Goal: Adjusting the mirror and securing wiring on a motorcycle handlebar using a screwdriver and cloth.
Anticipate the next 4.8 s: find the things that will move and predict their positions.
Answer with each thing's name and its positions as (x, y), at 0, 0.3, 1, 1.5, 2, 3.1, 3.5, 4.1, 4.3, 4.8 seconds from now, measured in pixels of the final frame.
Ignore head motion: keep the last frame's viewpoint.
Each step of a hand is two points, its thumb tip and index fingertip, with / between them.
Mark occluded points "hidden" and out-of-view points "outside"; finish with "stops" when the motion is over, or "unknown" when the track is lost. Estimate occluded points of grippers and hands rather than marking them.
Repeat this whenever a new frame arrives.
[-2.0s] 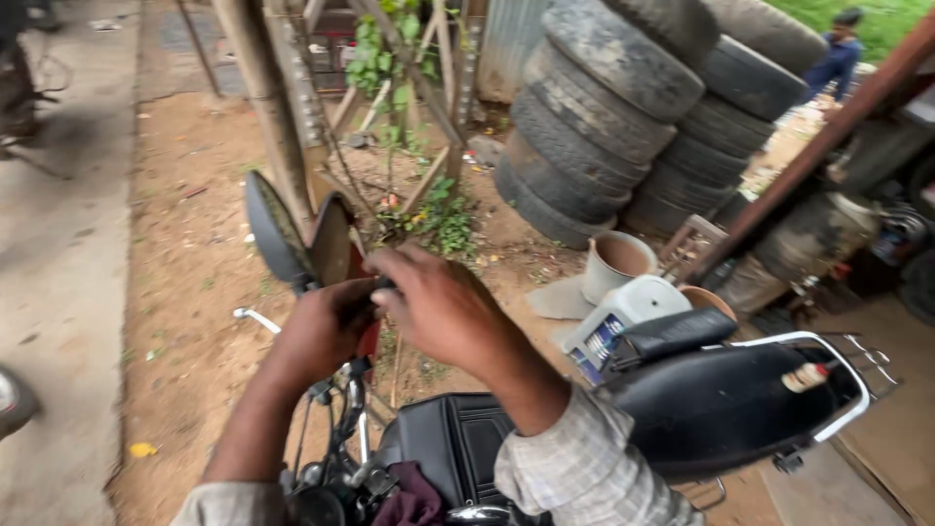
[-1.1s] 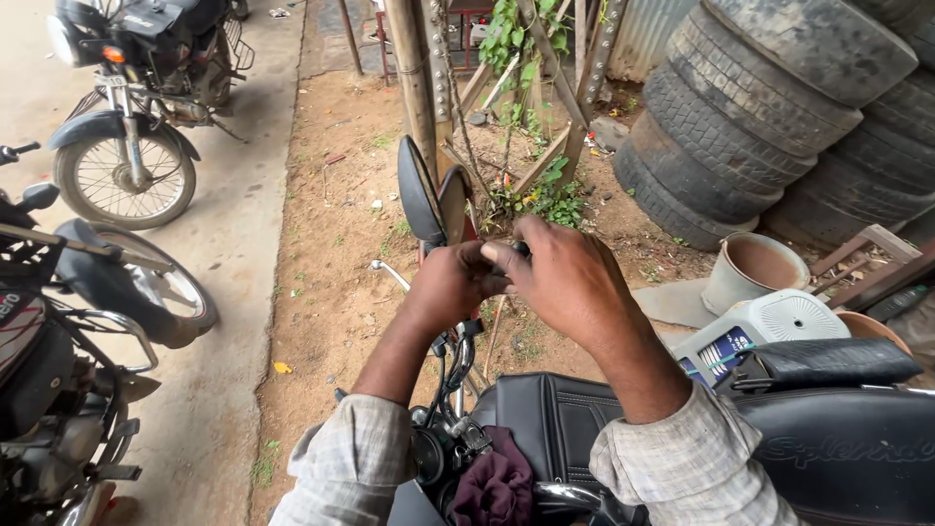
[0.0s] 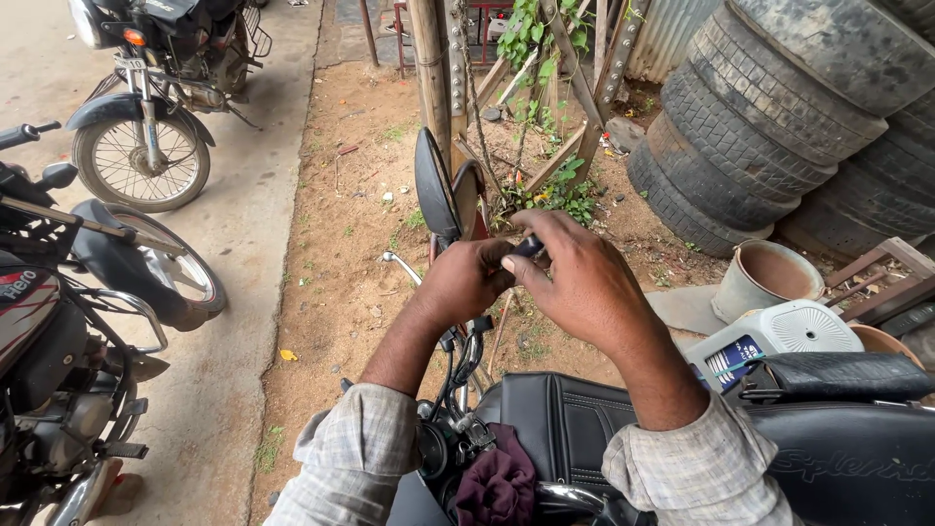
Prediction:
dark-handled screwdriver: (519, 254) (503, 265) (506, 282) (507, 283) (508, 279) (516, 272) (527, 270) (604, 245) (626, 269) (606, 272)
left hand: (524, 284)/(518, 261) (525, 290)/(503, 240) (451, 313)/(461, 298) (457, 308)/(467, 302) (456, 309)/(463, 302) (472, 328)/(472, 310) (479, 333)/(484, 317) (473, 314)/(478, 305) (451, 311)/(454, 303) (425, 313)/(429, 305)
right hand: (510, 263)/(522, 220) (520, 259)/(513, 233) (526, 264)/(536, 245) (528, 267)/(539, 244) (528, 267)/(539, 233) (533, 259)/(533, 230) (537, 261)/(542, 230) (633, 223)/(649, 194) (624, 230)/(634, 204) (592, 247)/(591, 223)

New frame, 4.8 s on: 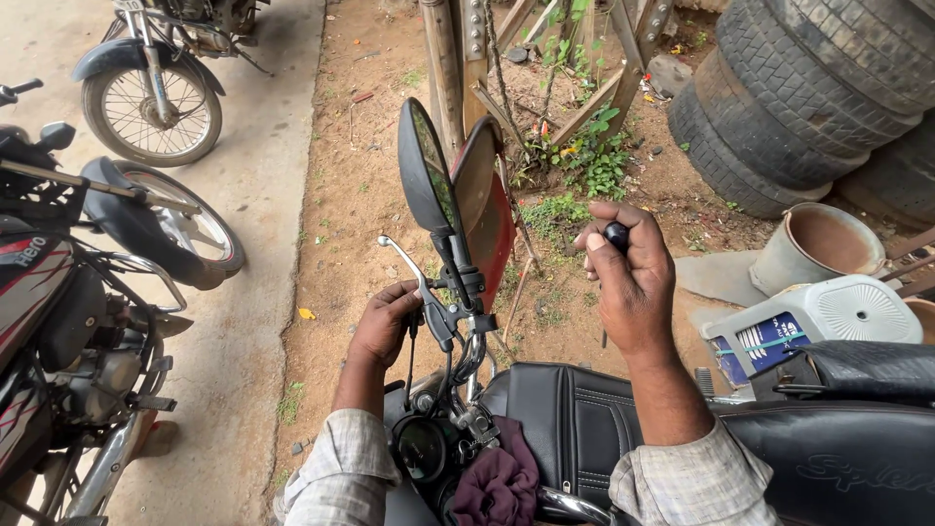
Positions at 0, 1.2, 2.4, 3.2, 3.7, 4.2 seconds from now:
dark-handled screwdriver: (611, 270) (546, 302) (494, 267) (579, 300) (630, 455) (645, 448)
black switch housing cover: (465, 282) (465, 282) (470, 279) (519, 283) (590, 451) (579, 457)
left hand: (418, 295)/(424, 286) (419, 299)/(425, 289) (436, 279)/(434, 268) (443, 256)/(455, 250) (423, 248)/(426, 237) (421, 230)/(417, 222)
right hand: (595, 240)/(596, 211) (516, 303)/(522, 294) (455, 286)/(490, 276) (513, 273)/(528, 273) (575, 438)/(591, 442) (595, 410)/(609, 420)

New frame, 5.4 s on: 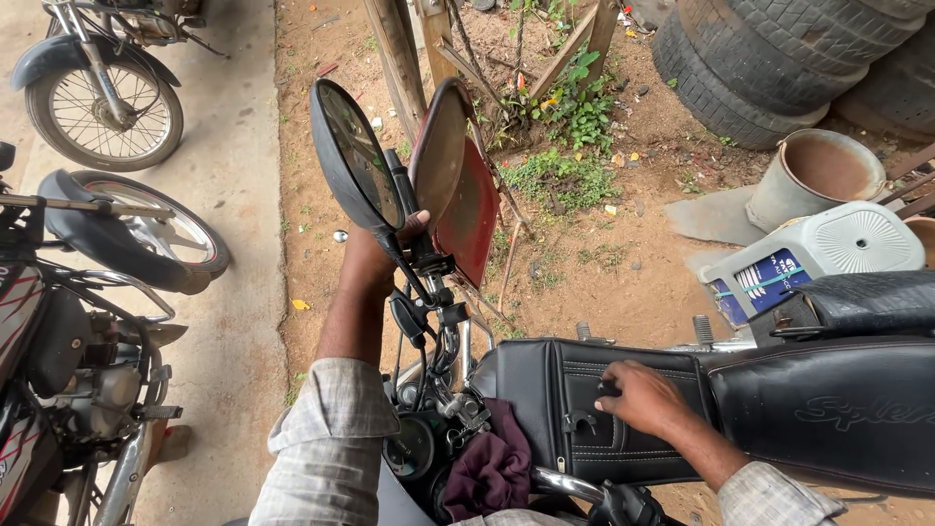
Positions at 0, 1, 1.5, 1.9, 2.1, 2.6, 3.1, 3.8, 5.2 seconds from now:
dark-handled screwdriver: (622, 409) (626, 404) (636, 422) (627, 404) (632, 404) (619, 376) (531, 348) (563, 361) (563, 361)
black wired switch housing: (438, 264) (438, 264) (438, 264) (438, 264) (438, 264) (438, 264) (438, 264) (438, 264) (476, 282)
left hand: (425, 217)/(412, 205) (426, 223)/(421, 219) (428, 222)/(424, 222) (432, 221)/(429, 225) (436, 221)/(433, 226) (426, 216)/(425, 224) (430, 217)/(430, 219) (428, 215)/(427, 216) (439, 230)/(407, 234)
right hand: (600, 407)/(610, 379) (624, 408)/(631, 387) (604, 410)/(623, 389) (609, 394)/(634, 375) (617, 393)/(642, 376) (608, 361)/(616, 342) (533, 351)/(532, 329) (509, 303)/(506, 285) (467, 299)/(460, 277)

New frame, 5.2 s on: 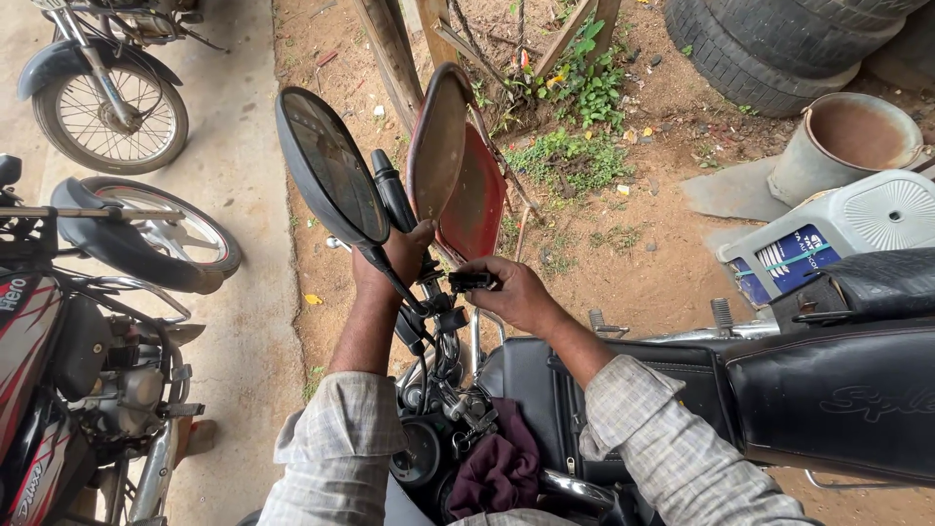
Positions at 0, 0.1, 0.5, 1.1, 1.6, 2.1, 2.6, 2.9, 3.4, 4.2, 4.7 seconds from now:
black wired switch housing: (470, 281) (469, 280) (457, 274) (456, 275) (459, 279) (493, 277) (472, 262) (482, 269) (496, 281) (483, 275) (483, 275)
left hand: (433, 225)/(402, 231) (432, 224)/(401, 233) (428, 222)/(412, 239) (427, 222)/(399, 231) (426, 219)/(395, 223) (397, 227)/(382, 230) (435, 315)/(441, 307) (455, 265)/(471, 267) (490, 279)/(501, 277) (382, 288)/(385, 288) (386, 277)/(380, 270)
right hand: (468, 294)/(459, 271) (468, 294)/(460, 268) (446, 281)/(442, 273) (449, 285)/(447, 280) (452, 287)/(446, 282) (487, 269)/(478, 269) (471, 250)/(466, 245) (487, 236)/(469, 239) (568, 216)/(550, 222) (614, 333)/(605, 328) (469, 234)/(466, 227)

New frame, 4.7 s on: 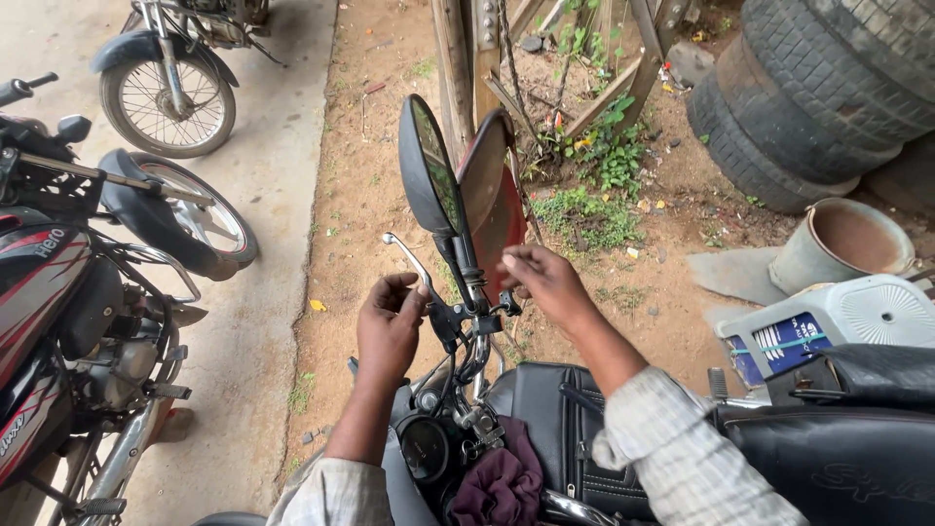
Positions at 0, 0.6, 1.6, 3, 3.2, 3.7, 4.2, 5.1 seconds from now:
purple cloth: (498, 481) (498, 481) (498, 481) (499, 502) (498, 505) (508, 459) (575, 311) (488, 280)
left hand: (424, 288)/(418, 281) (394, 339)/(390, 329) (406, 354)/(400, 343) (438, 404)/(433, 385) (451, 430)/(444, 407) (489, 451)/(494, 422) (429, 273)/(431, 265) (474, 229)/(460, 225)
right hand: (507, 263)/(503, 257) (459, 236)/(458, 235) (441, 241)/(449, 232) (531, 522)/(522, 476) (526, 496)/(530, 485) (533, 389)/(522, 358) (590, 284)/(592, 256) (499, 312)/(477, 287)

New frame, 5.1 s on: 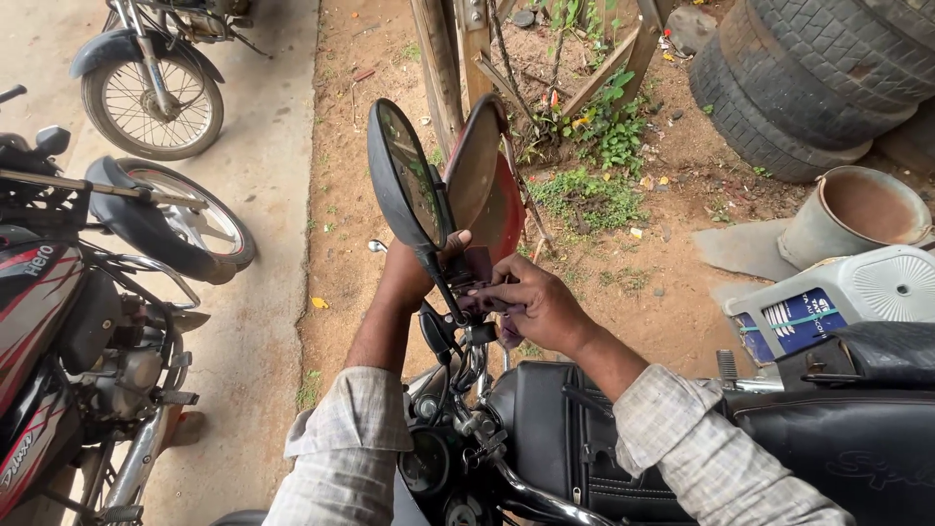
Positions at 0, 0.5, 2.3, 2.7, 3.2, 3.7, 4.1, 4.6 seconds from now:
purple cloth: (485, 292) (497, 325) (529, 270) (558, 343) (511, 367) (537, 347) (538, 313) (558, 305)
left hand: (468, 235)/(454, 230) (466, 241)/(455, 236) (455, 309)/(453, 310) (423, 309)/(420, 306) (438, 313)/(440, 295) (452, 306)/(445, 308) (454, 301)/(450, 302) (415, 290)/(420, 295)
right hand: (498, 323)/(474, 298) (483, 307)/(473, 308) (560, 245)/(552, 233) (536, 291)/(535, 286) (482, 310)/(465, 302) (494, 310)/(481, 297) (519, 288)/(513, 279) (557, 262)/(549, 253)

